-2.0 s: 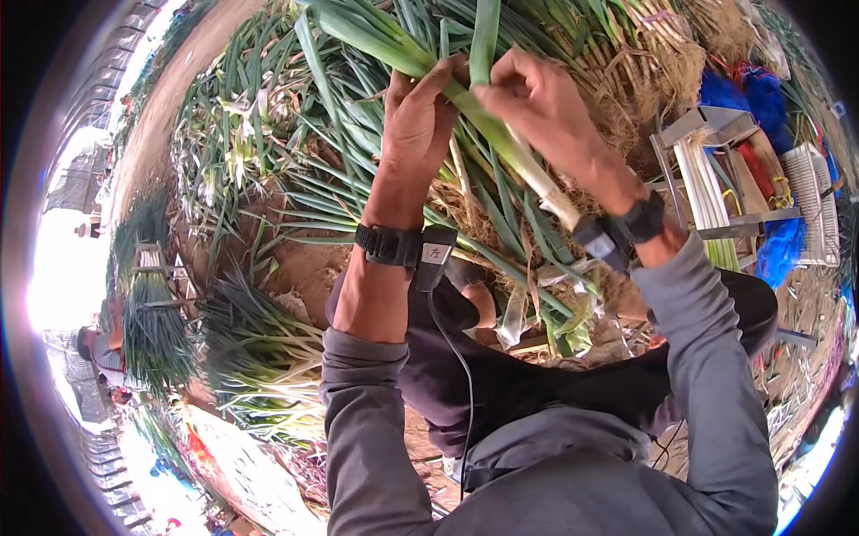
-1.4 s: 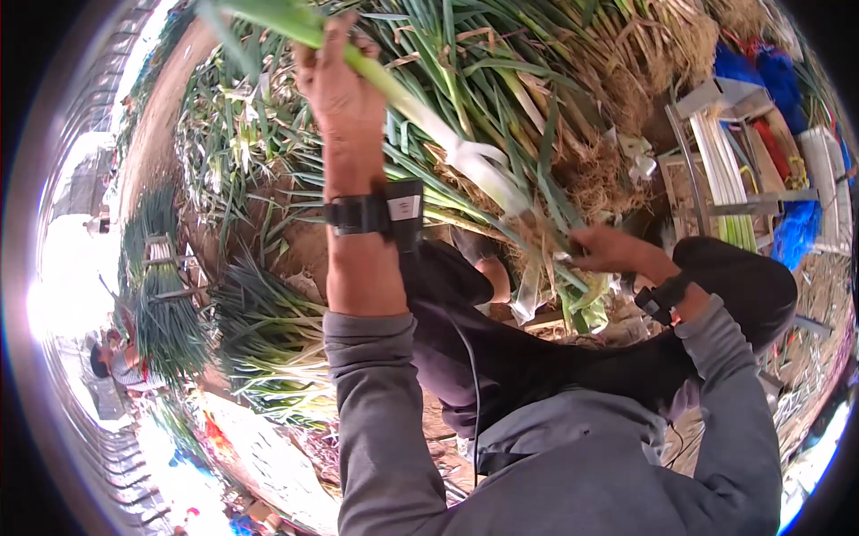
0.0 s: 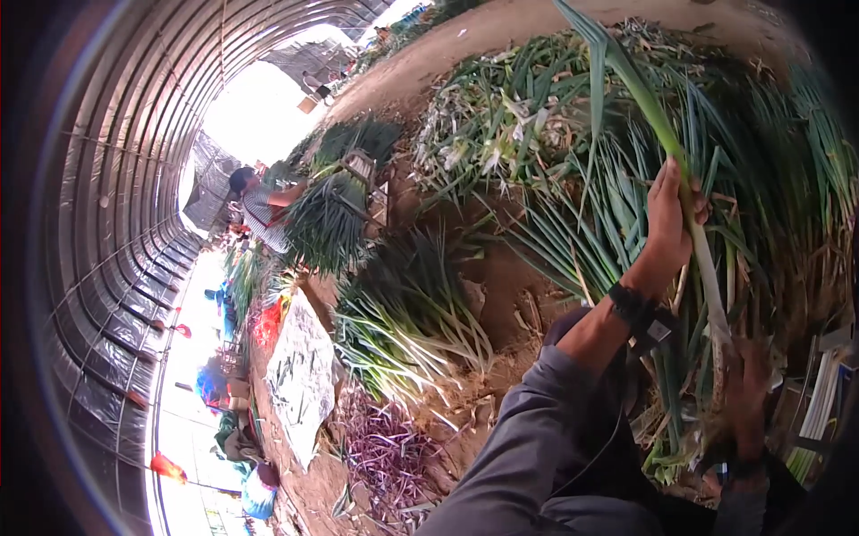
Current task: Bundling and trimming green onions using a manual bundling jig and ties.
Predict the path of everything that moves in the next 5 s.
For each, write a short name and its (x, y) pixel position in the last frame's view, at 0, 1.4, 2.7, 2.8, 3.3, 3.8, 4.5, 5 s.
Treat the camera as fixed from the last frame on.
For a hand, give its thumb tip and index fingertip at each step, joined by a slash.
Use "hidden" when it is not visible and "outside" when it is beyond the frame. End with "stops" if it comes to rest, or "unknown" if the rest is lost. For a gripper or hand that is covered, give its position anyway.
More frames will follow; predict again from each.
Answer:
long green onion with white stalk: (693, 214) (681, 234) (646, 197) (662, 191) (661, 200) (652, 218) (634, 184) (735, 208)
left hand: (669, 158)/(685, 163) (620, 153)/(630, 159) (609, 152)/(620, 159) (629, 141)/(637, 146) (621, 154)/(624, 153) (617, 171)/(630, 177) (600, 158)/(614, 166) (715, 179)/(717, 184)
right hand: (736, 357)/(735, 344) (730, 340)/(716, 328) (805, 426)/(798, 428) (778, 388)/(785, 377) (719, 326)/(724, 310) (716, 379)/(711, 388) (793, 420)/(808, 399) (769, 265)/(759, 250)

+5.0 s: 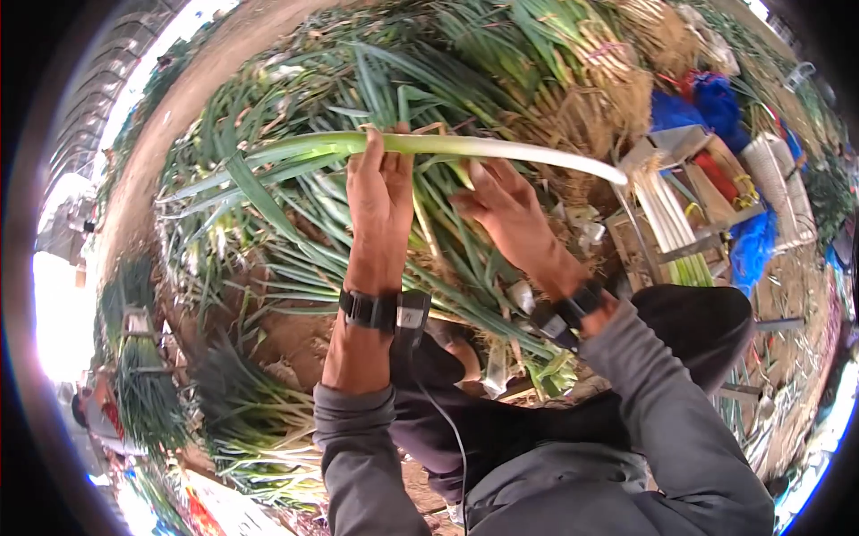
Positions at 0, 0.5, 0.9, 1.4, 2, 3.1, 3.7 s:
long green onion with white stalk: (409, 143) (712, 87) (824, 231) (719, 258) (689, 262) hidden hidden
left hand: (367, 135)/(375, 137) (390, 134)/(397, 141) (525, 150)/(515, 153) (662, 214)/(658, 201) (677, 228)/(683, 216) (453, 157)/(463, 156) (395, 195)/(407, 192)
right hand: (480, 170)/(462, 163) (708, 118)/(704, 86) (826, 244)/(830, 236) (722, 267)/(723, 262) (696, 271)/(694, 263) (560, 128)/(561, 133) (552, 182)/(555, 177)

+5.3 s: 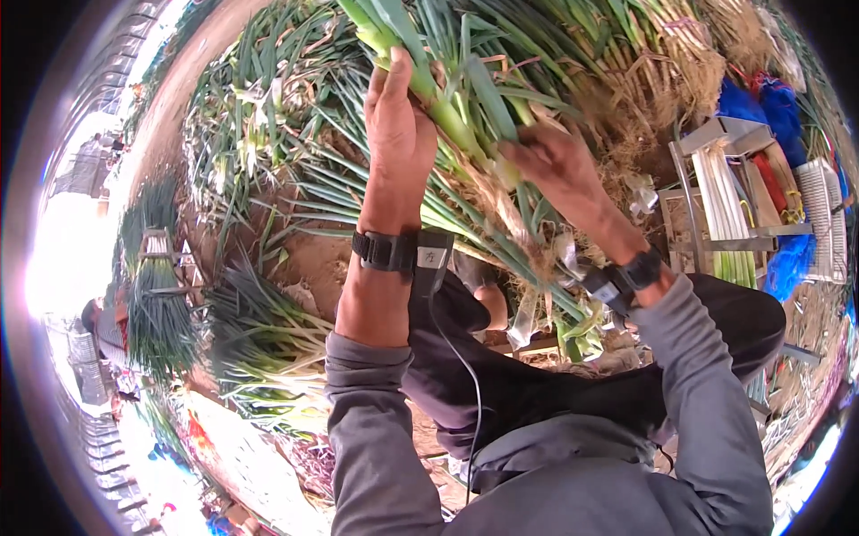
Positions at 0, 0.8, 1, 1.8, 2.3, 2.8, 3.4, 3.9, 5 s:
thick green onion with white stalk: (454, 127) (445, 87) (464, 109) (464, 107) (460, 118) (464, 127) (431, 140) (435, 127) (423, 118)
left hand: (394, 54)/(412, 53) (408, 59)/(423, 53) (434, 63)/(440, 52) (450, 73)/(433, 58) (395, 58)/(421, 38) (395, 57)/(429, 41) (354, 68)/(396, 45) (344, 62)/(384, 29) (363, 62)/(376, 56)
right hand: (509, 153)/(511, 148) (477, 118)/(482, 91) (475, 105)/(484, 94) (485, 129)/(486, 117) (489, 130)/(497, 136) (485, 125)/(486, 134) (522, 217)/(527, 225) (495, 171)/(489, 162) (477, 136)/(472, 144)

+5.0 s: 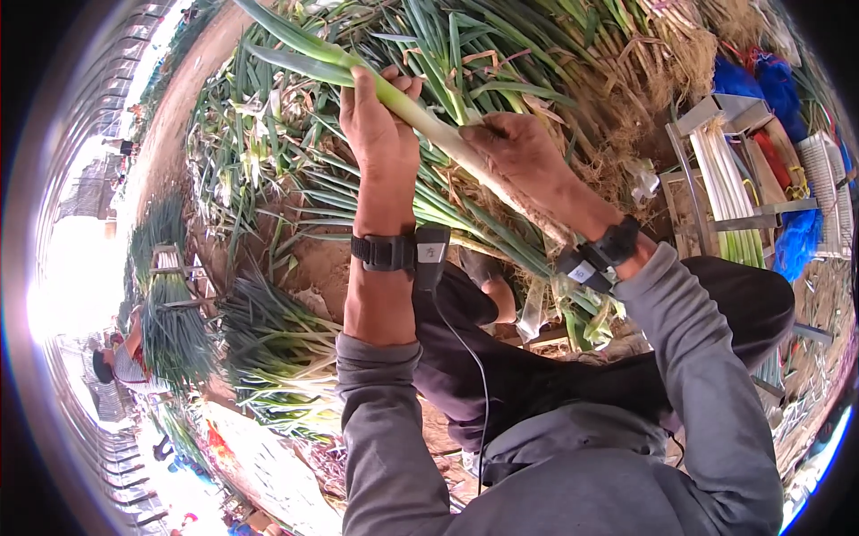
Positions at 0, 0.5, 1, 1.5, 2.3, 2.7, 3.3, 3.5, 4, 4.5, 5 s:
thick green onion with white stalk: (416, 117) (398, 112) (427, 107) (418, 110) (374, 120) (390, 108) (390, 113) (375, 114) (409, 100) (419, 110) (437, 93)
left hand: (354, 68)/(367, 61) (319, 72)/(347, 40) (360, 61)/(384, 39) (332, 69)/(391, 45) (265, 84)/(320, 52) (301, 74)/(339, 42) (327, 66)/(331, 59) (315, 68)/(315, 60) (360, 60)/(364, 58) (380, 70)/(375, 66) (403, 53)/(417, 41)
right hand: (470, 131)/(467, 139) (558, 211)/(561, 201) (473, 146)/(470, 139) (488, 137)/(486, 131) (563, 264)/(565, 258) (485, 188)/(489, 168) (490, 193)/(496, 190) (514, 179)/(521, 174) (499, 182)/(496, 159) (504, 180)/(505, 171) (502, 173)/(509, 162)

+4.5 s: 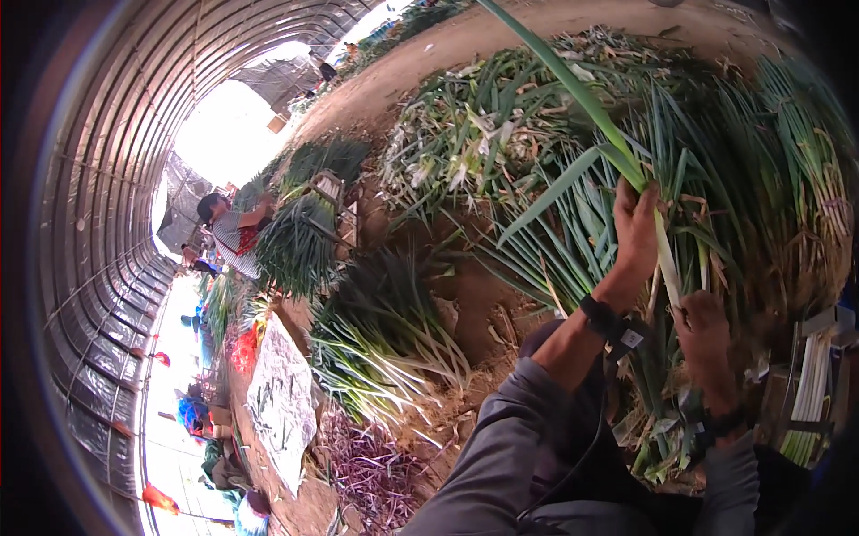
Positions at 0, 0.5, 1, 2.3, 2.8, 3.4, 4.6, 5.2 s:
thick green onion with white stalk: (659, 228) (680, 225) (663, 228) (635, 204) (655, 212) (628, 214) (622, 202) (613, 198)
left hand: (653, 184)/(648, 177) (675, 183)/(683, 178) (635, 161)/(648, 163) (629, 172)/(624, 164) (652, 181)/(648, 175) (618, 179)/(599, 162) (603, 164)/(596, 164) (590, 169)/(587, 171)
right hand: (681, 309)/(687, 303) (688, 304)/(694, 299) (710, 316)/(705, 318) (698, 325)/(703, 319) (677, 304)/(683, 300) (797, 344)/(799, 338) (677, 329)/(686, 325) (691, 368)/(700, 363)

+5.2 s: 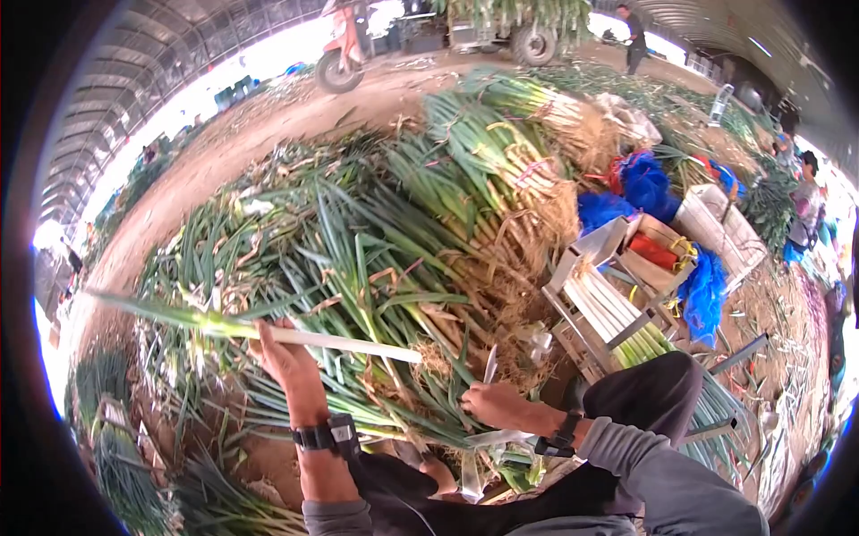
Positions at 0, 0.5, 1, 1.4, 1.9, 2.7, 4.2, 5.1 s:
thick green onion with white stalk: (289, 336) (381, 311) (469, 266) (772, 197) (676, 318) (652, 319) (645, 317) hidden
left hand: (257, 325)/(258, 326) (331, 314)/(348, 309) (385, 307)/(403, 300) (433, 317)/(434, 322) (533, 320)/(529, 320) (625, 307)/(625, 297) (600, 306)/(595, 299) (362, 329)/(370, 323)
right hand: (456, 407)/(462, 397) (469, 289)/(456, 298) (479, 271)/(475, 262) (767, 198)/(771, 196) (681, 321)/(681, 317) (655, 326)/(654, 322) (656, 318)/(654, 308) (490, 292)/(489, 282)

